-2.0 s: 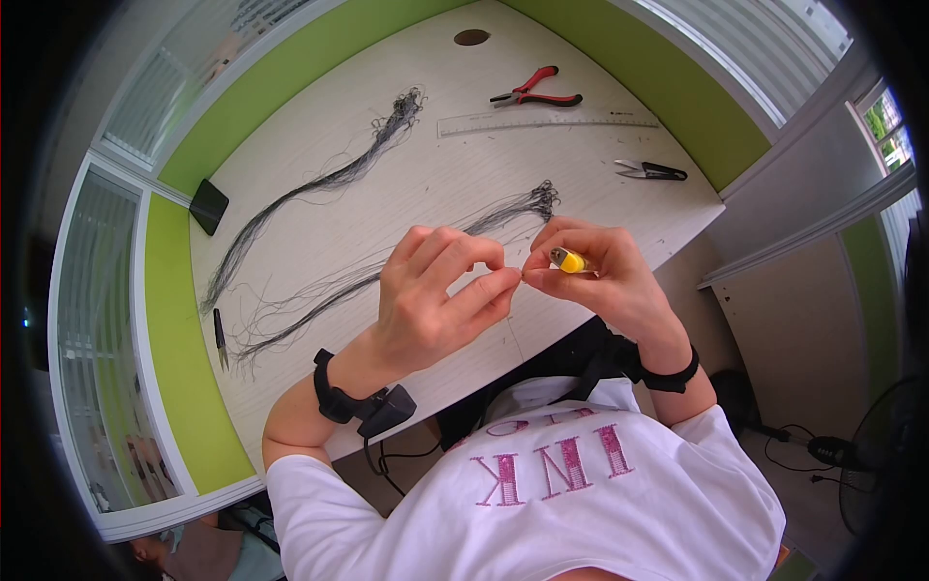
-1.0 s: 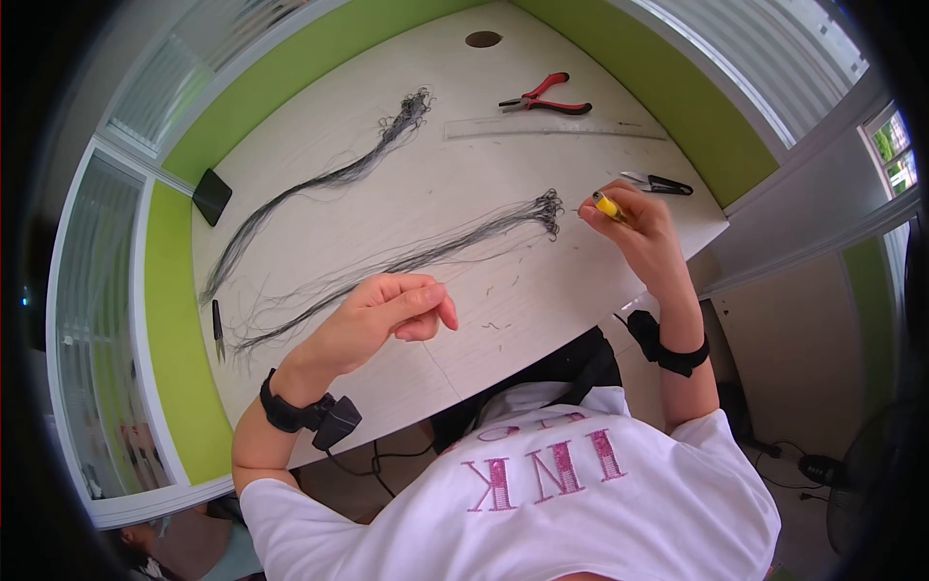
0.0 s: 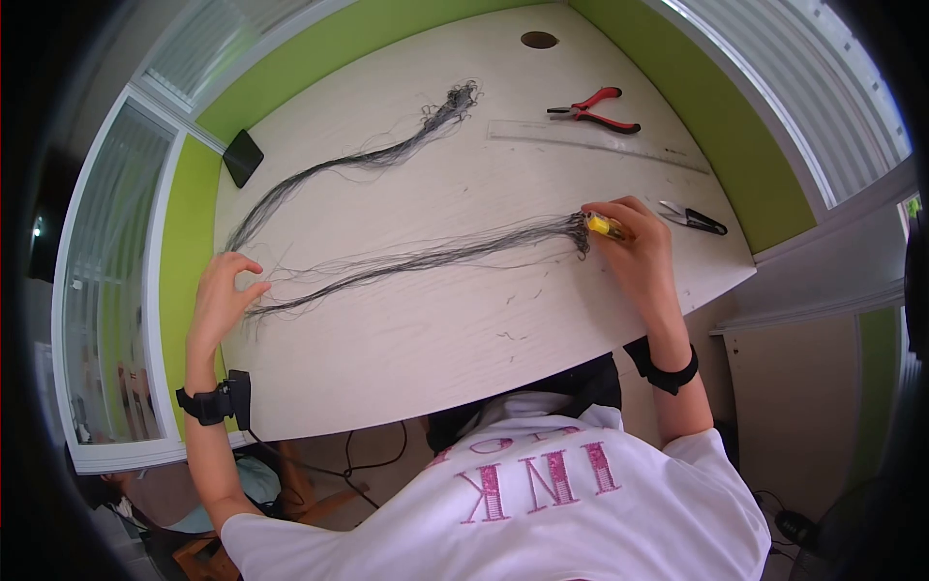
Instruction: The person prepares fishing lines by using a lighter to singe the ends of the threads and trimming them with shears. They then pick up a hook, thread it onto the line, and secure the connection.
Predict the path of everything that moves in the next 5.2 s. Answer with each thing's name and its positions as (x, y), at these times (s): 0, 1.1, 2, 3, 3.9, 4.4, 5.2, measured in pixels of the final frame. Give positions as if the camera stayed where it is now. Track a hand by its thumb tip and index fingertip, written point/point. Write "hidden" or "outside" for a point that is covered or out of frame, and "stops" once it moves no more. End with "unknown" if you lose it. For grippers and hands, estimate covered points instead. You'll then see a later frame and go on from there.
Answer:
yellow lighter: (605, 227) (649, 216) (711, 323) (775, 387) (600, 316) (585, 301) (565, 300)
fishing line with hook: hidden hidden (629, 245) (726, 324) (539, 276) (533, 277) (528, 267)
left hand: (261, 283)/(254, 276) (415, 91)/(406, 96) (623, 261)/(623, 239) (359, 477)/(406, 466) (521, 291)/(525, 284) (519, 293)/(516, 290) (517, 278)/(515, 275)
right hand: (596, 231)/(591, 209) (609, 225)/(610, 208) (640, 273)/(643, 256) (740, 349)/(738, 335) (548, 295)/(560, 279) (542, 287)/(542, 281) (539, 284)/(544, 272)

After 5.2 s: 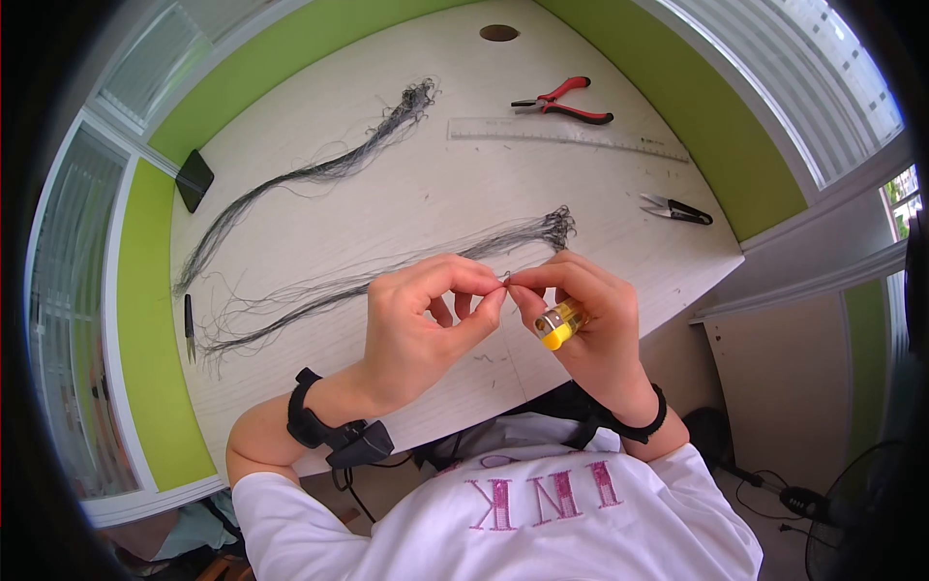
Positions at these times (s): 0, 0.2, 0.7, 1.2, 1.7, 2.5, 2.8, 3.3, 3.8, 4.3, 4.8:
yellow lighter: (560, 324) (549, 327) (591, 295) (632, 236) (650, 234) stops
black thread snips: (678, 211) (678, 211) (678, 211) (678, 211) (673, 218) (691, 235) (513, 292) (502, 287) (498, 293) (502, 297) (506, 302)
fishing line with hook: (505, 280) (504, 282) (504, 283) (501, 273) (498, 269) (491, 265) (479, 267) (484, 269) (484, 272) (479, 280) (487, 278)
left hand: (493, 295)/(490, 292) (496, 297)/(493, 293) (492, 287)/(498, 284) (488, 279)/(494, 277) (481, 282)/(488, 279) (480, 282)/(480, 277) (468, 284)/(466, 288) (477, 288)/(477, 283) (477, 288)/(469, 285) (472, 299)/(463, 295) (475, 293)/(470, 293)
right hand: (520, 299)/(524, 285) (521, 300)/(527, 284) (556, 272)/(563, 262) (639, 249)/(650, 222) (685, 214)/(684, 205) (698, 238)/(688, 208) (525, 305)/(507, 302) (518, 302)/(496, 316) (520, 301)/(497, 331) unknown

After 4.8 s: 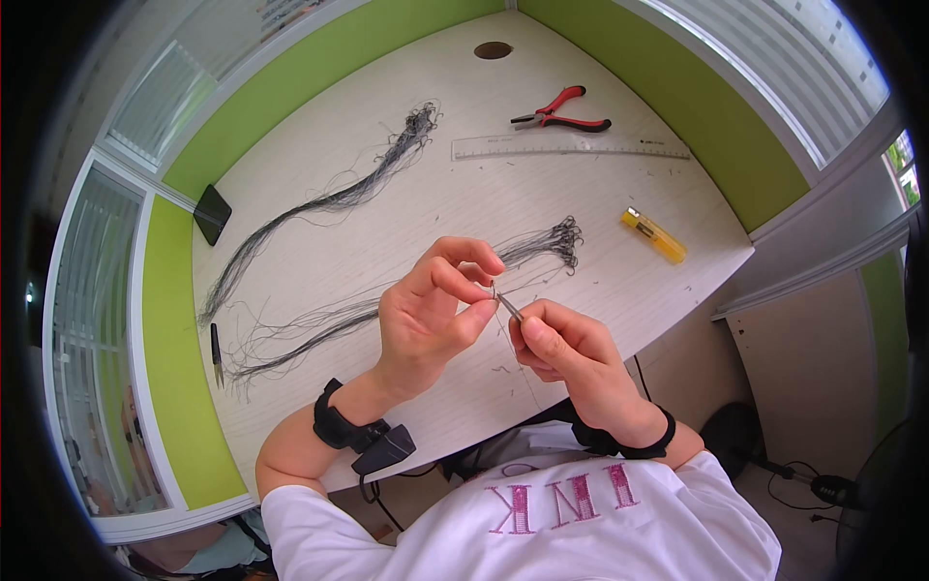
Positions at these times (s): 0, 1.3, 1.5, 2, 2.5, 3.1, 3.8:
black thread snips: (515, 314) (558, 303) (554, 306) (556, 304) (527, 299) (508, 309) (504, 318)
fishing line with hook: (493, 293) (521, 303) (518, 305) (509, 293) (485, 286) (487, 293) (485, 302)
left hand: (483, 308)/(478, 308) (511, 318)/(516, 303) (511, 320)/(516, 310) (503, 308)/(509, 302) (479, 297)/(477, 301) (484, 303)/(479, 304) (484, 315)/(474, 311)
right hand: (534, 320)/(515, 350) (548, 316)/(541, 285) (548, 319)/(540, 289) (528, 306)/(528, 289) (541, 303)/(519, 320) (524, 312)/(506, 344) (524, 310)/(509, 354)

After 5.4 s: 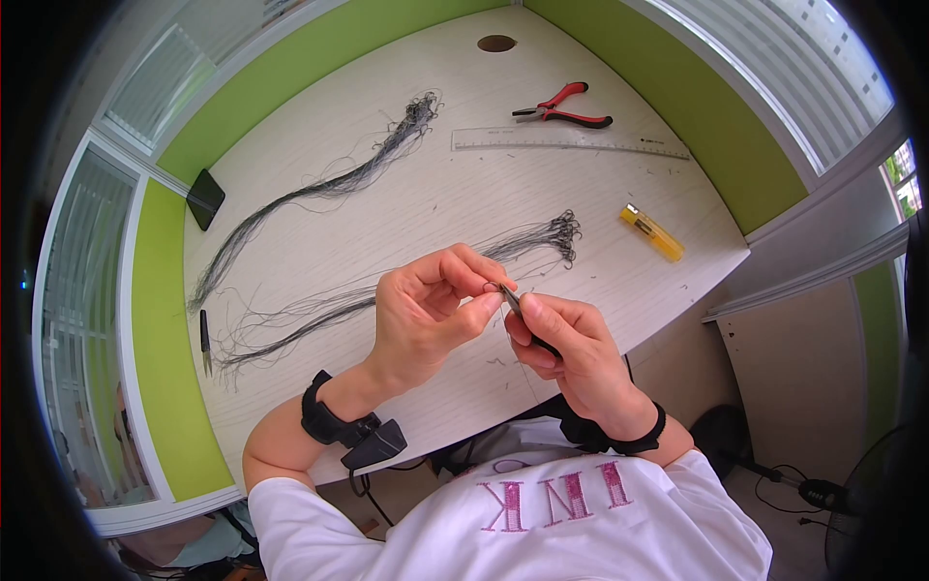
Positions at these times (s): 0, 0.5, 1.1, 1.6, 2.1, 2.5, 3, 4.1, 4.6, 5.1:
black thread snips: (523, 318) (517, 313) (521, 313) (524, 315) (526, 311) (533, 306) (541, 301) (562, 295) (573, 278) (588, 270)
left hand: (491, 301)/(487, 299) (491, 303)/(488, 301) (490, 302)/(486, 300) (492, 300)/(488, 298) (494, 295)/(490, 292) (496, 299)/(493, 295) (496, 299)/(495, 296) (499, 306)/(496, 305) (506, 309)/(505, 305) (503, 292)/(511, 280)

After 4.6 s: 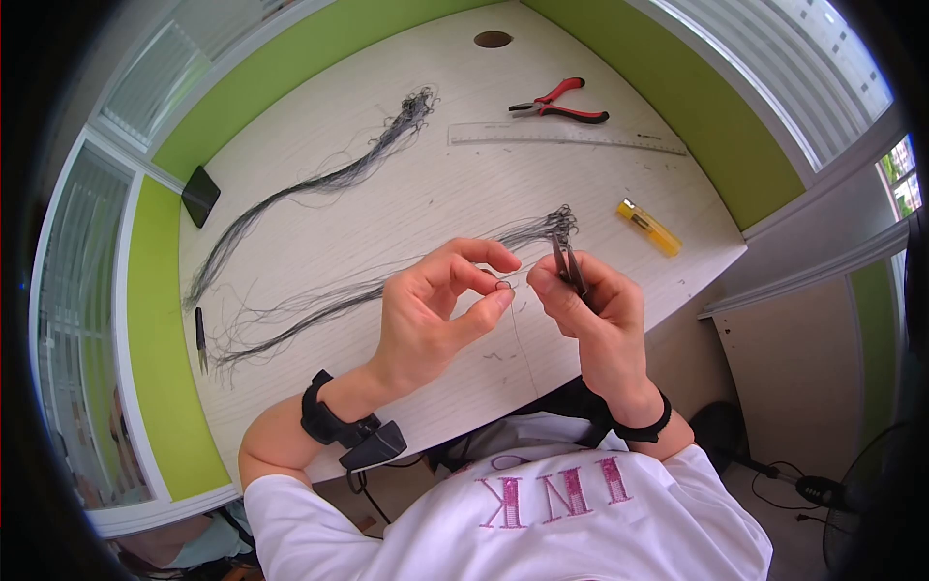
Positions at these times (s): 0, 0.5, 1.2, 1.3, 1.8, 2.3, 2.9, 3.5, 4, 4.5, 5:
yellow lighter: (649, 227) (649, 227) (649, 227) (649, 227) (654, 211) (672, 240) (653, 243) (616, 285) (628, 270) (651, 265) (629, 274)
black thread snips: (570, 272) (586, 264) (634, 243) (643, 233) (657, 225) stops
fishing line with hook: (507, 286) (506, 271) (511, 280) (510, 277) (560, 255) (614, 219) (604, 241) (583, 264) (586, 267) stops
left hand: (504, 303)/(503, 299) (500, 286)/(508, 274) (500, 292)/(506, 286) (499, 292)/(505, 284) (552, 272)/(560, 263) (612, 235)/(614, 228) (597, 255)/(606, 252) (579, 279)/(584, 275) (584, 284)/(588, 279) (583, 283)/(588, 277) (589, 284)/(597, 279)
right hand: (538, 284)/(529, 276) (557, 272)/(560, 255) (634, 257)/(647, 244) (638, 251)/(651, 241) (665, 229)/(670, 207) (672, 247)/(660, 218) (656, 242)/(638, 266) (630, 247)/(619, 311) (637, 242)/(613, 295) (614, 265)/(615, 263) (600, 277)/(602, 260)

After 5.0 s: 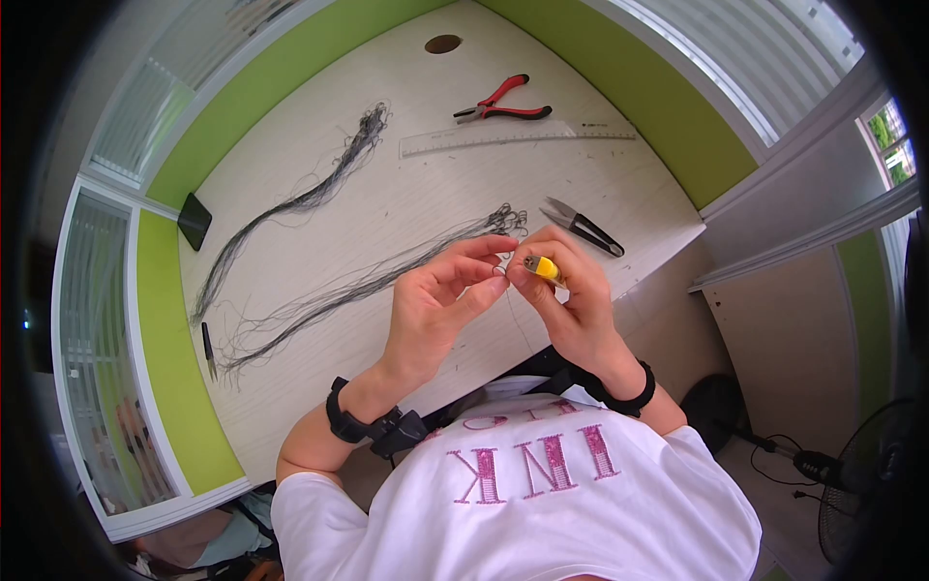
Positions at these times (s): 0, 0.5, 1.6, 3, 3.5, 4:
yellow lighter: (546, 270) (551, 286) (552, 289) (572, 237) (531, 213) (538, 216)
fishing line with hook: (502, 270) (509, 270) (515, 280) (528, 240) (503, 215) (506, 210)
left hand: (498, 285)/(508, 279) (498, 278)/(518, 277) (503, 293)/(500, 284) (479, 288)/(481, 298) (232, 318)/(232, 329) (246, 312)/(242, 315)
right hand: (515, 276)/(514, 261) (530, 276)/(526, 258) (535, 281)/(531, 265) (541, 244)/(544, 241) (515, 219)/(518, 213) (525, 221)/(519, 208)

